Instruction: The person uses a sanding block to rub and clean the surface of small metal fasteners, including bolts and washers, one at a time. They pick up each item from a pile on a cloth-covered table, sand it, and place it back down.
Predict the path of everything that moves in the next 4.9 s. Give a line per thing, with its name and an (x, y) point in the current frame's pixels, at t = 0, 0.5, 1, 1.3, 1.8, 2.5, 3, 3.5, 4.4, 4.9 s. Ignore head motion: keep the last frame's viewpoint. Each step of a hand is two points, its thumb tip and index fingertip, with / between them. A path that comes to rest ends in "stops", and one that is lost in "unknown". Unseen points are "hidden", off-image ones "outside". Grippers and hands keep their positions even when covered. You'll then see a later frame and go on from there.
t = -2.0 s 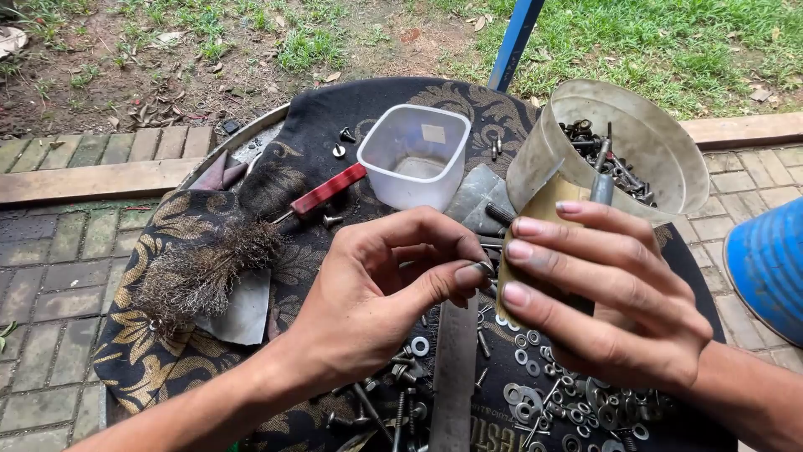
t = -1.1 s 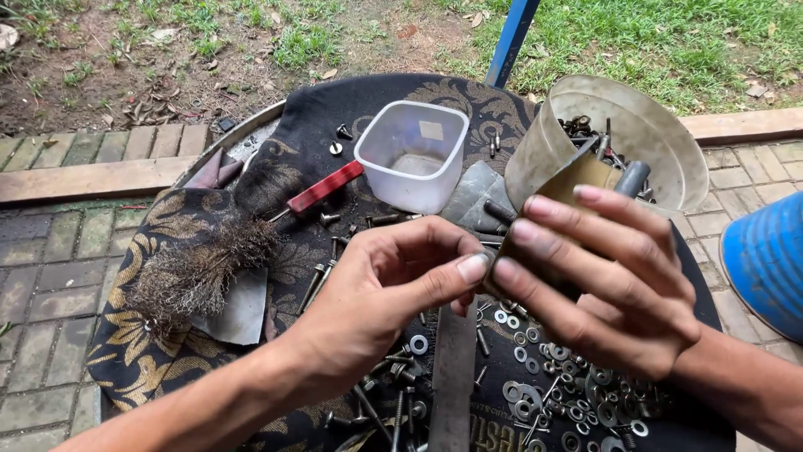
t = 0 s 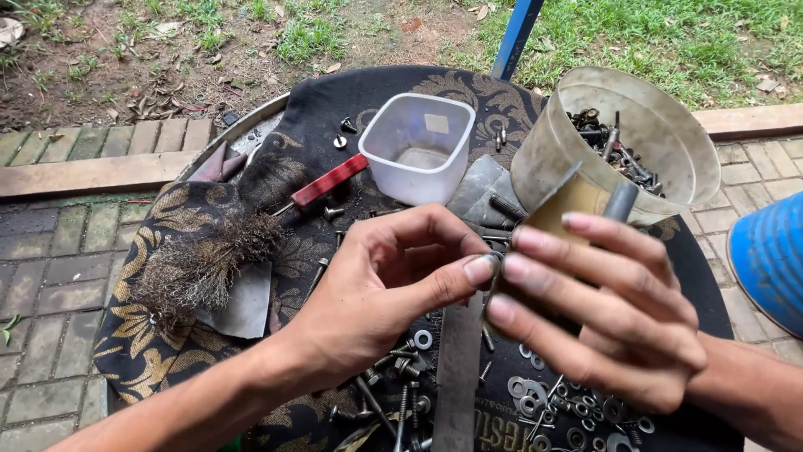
sandpaper with gray rod (sanding block): (562, 257) (563, 249) (564, 238) (577, 213) (575, 264) (566, 251) (581, 260) (571, 272) (569, 278) (585, 222)
small metal washer: (494, 260) (491, 256) (494, 258) (491, 251) (499, 269) (500, 282) (513, 285) (512, 291) (512, 287) (497, 263)
left hand: (488, 273)/(481, 268) (486, 268)/(481, 262) (485, 267)/(485, 255) (486, 260)/(482, 249) (495, 275)/(502, 262) (491, 277)/(494, 272) (498, 285)/(503, 277) (497, 286)/(503, 286) (493, 285)/(504, 281) (488, 272)/(489, 257)
right hand: (524, 324)/(490, 312) (513, 322)/(495, 299) (526, 305)/(499, 289) (542, 267)/(515, 240) (513, 347)/(498, 329) (525, 325)/(500, 305) (539, 350)/(521, 334) (537, 367)/(510, 352) (519, 358)/(501, 351) (548, 248)/(544, 237)

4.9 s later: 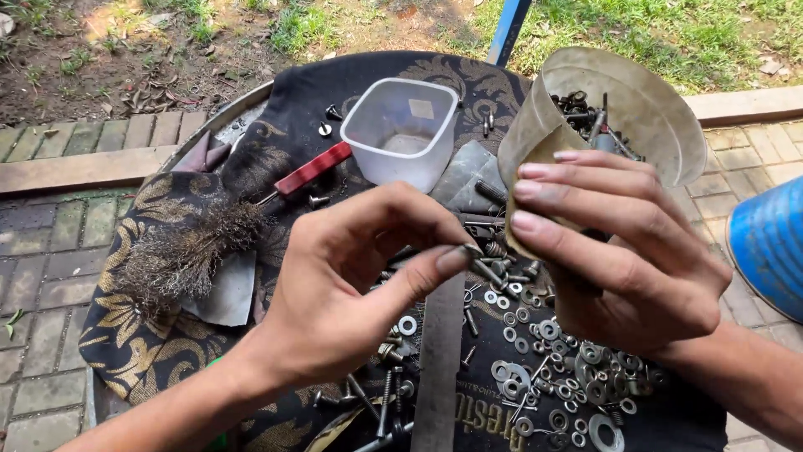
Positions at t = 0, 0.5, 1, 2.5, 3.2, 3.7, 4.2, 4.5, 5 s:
sandpaper with gray rod (sanding block): (560, 207) (548, 222) (561, 215) (540, 231) (534, 217) (524, 200) (517, 242) stops
small metal washer: (472, 251) (467, 237) (470, 238) (477, 258) (466, 247) (462, 259) (447, 246) (446, 245) (451, 238)
left hand: (462, 260)/(464, 245) (457, 252)/(451, 241) (458, 253)/(456, 257) (473, 271)/(461, 265) (460, 254)/(452, 248) (459, 269)/(454, 257) (447, 251)/(445, 243) (445, 256)/(447, 245) (452, 250)/(440, 242)
right hand: (524, 234)/(519, 223) (516, 274)/(505, 256) (499, 261)/(478, 259) (504, 318)/(482, 288) (514, 277)/(479, 267) (525, 252)/(477, 242) (525, 313)/(477, 298) (517, 307)/(465, 286) (523, 305)/(472, 276)

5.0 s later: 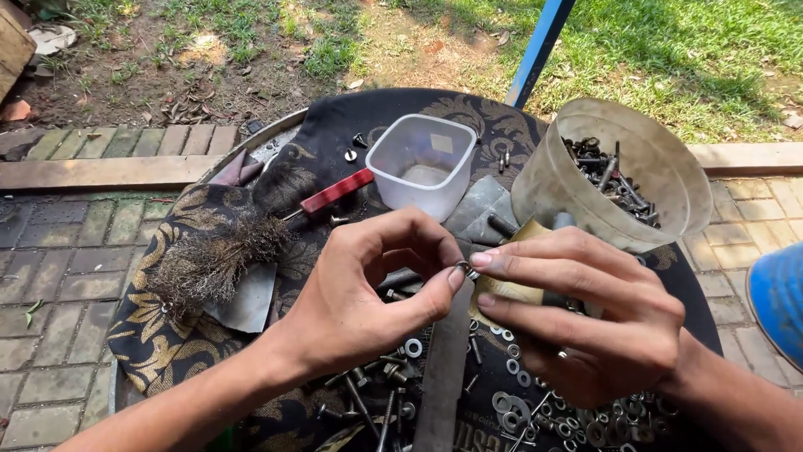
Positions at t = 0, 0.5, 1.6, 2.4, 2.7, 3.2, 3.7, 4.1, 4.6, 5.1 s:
sandpaper with gray rod (sanding block): (522, 274) (519, 293) (547, 256) (539, 272) (529, 290) (527, 288) (531, 272) (554, 249) (550, 251) (563, 258)
small metal washer: (463, 267) (470, 296) (483, 279) (481, 288) (477, 286) (469, 286) (467, 277) (476, 282) (471, 284) (487, 291)
left hand: (462, 279)/(452, 270) (465, 311)/(466, 295) (475, 291)/(471, 275) (473, 289)/(479, 286) (462, 281)/(470, 282) (459, 277)/(463, 278) (452, 276)/(458, 274) (461, 279)/(464, 278) (452, 277)/(463, 280) (480, 294)/(480, 287)
right hand: (526, 336)/(480, 305) (533, 348)/(484, 341) (513, 296)/(502, 288) (516, 354)/(489, 323) (493, 357)/(468, 345) (495, 355)/(464, 344) (491, 340)/(463, 327) (529, 304)/(486, 292) (526, 314)/(482, 291) (522, 337)/(498, 315)

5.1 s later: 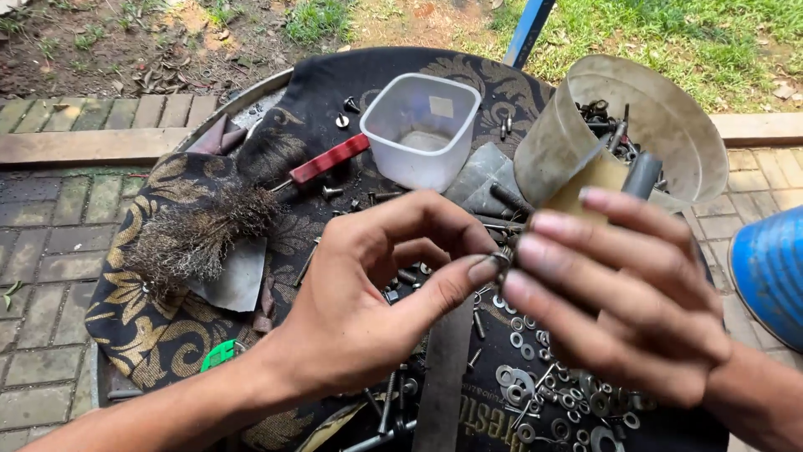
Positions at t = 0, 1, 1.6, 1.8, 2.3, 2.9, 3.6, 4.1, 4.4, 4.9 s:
sandpaper with gray rod (sanding block): (580, 223) (564, 263) (576, 217) (586, 212) (580, 241) (562, 267) (558, 275) (563, 287) (585, 239) (587, 241)
small metal washer: (497, 261) (498, 270) (494, 275) (506, 288) (498, 277) (500, 277) (498, 282) (509, 291) stops
left hand: (490, 266)/(488, 258) (487, 270)/(490, 266) (487, 271)/(486, 264) (496, 280)/(496, 273) (488, 270)/(491, 271) (486, 264)/(486, 268) (485, 274)/(488, 275) (496, 284)/(500, 284) stops
right hand: (533, 310)/(507, 288) (533, 358)/(489, 343) (545, 292)/(502, 271) (562, 299)/(521, 268) (522, 315)/(512, 293) (530, 358)/(491, 343) (520, 361)/(484, 353) (514, 363)/(494, 363) (523, 309)/(518, 304) (531, 305)/(524, 299)

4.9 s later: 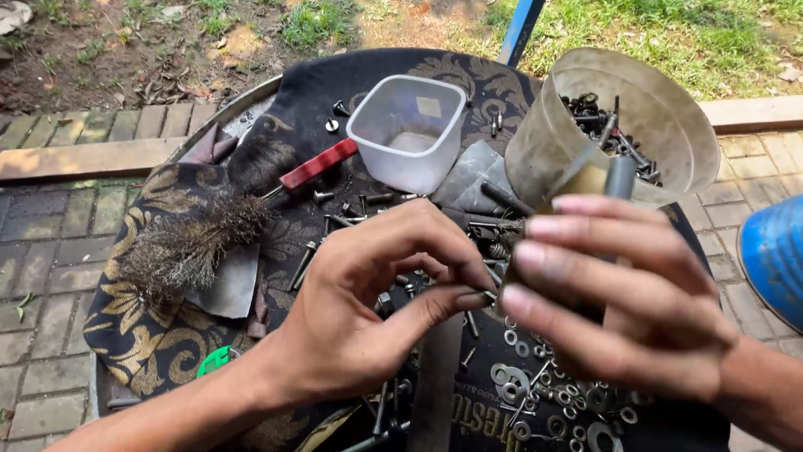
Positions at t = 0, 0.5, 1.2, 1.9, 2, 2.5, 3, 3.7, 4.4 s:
sandpaper with gray rod (sanding block): (571, 239) (552, 256) (550, 267) (553, 270) (570, 237) (563, 245) (546, 261) (560, 244) (571, 233)
small metal washer: (489, 296) (485, 285) (486, 290) (487, 293) (487, 288) (488, 292) (484, 276) (487, 271) (480, 268)
left hand: (479, 289)/(485, 283) (475, 280)/(478, 281) (470, 276)/(475, 280) (470, 278)/(474, 283) (472, 273)/(473, 277) (474, 273)/(478, 282) (471, 276)/(475, 271) (480, 276)/(473, 271) (470, 273)/(453, 277)
right hand: (517, 304)/(509, 299) (524, 349)/(491, 325) (510, 360)/(485, 349) (508, 362)/(478, 356) (518, 308)/(496, 305) (515, 324)/(494, 313) (497, 334)/(483, 323) (506, 312)/(492, 304) (510, 262)/(499, 276)

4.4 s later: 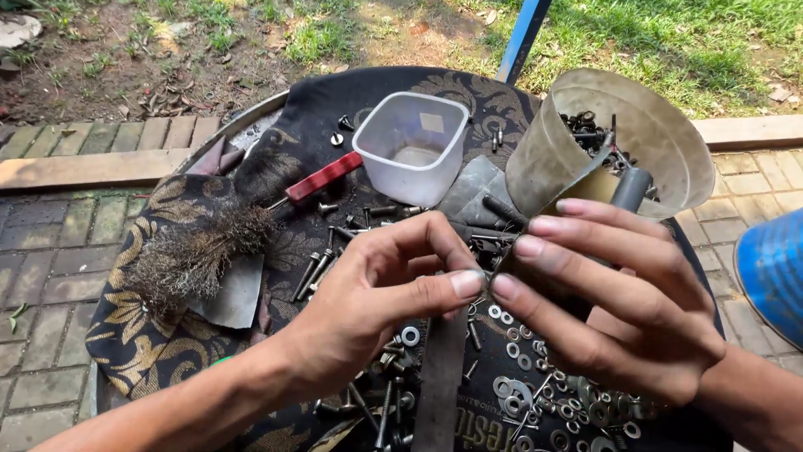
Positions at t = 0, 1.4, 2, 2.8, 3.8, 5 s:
sandpaper with gray rod (sanding block): (572, 245) (562, 275) (583, 223) (565, 237) (552, 235) (531, 265)
small metal washer: (484, 279) (492, 301) (492, 327) (485, 284) (471, 277) (480, 283)
left hand: (474, 283)/(457, 287) (482, 309)/(477, 303) (488, 317)/(478, 316) (480, 302)/(475, 276) (475, 283)/(465, 277) (475, 284)/(470, 282)
right hand: (513, 273)/(503, 287) (502, 354)/(485, 347) (566, 279)/(518, 273) (569, 307)/(526, 285) (554, 284)/(508, 265) (492, 294)/(484, 273)

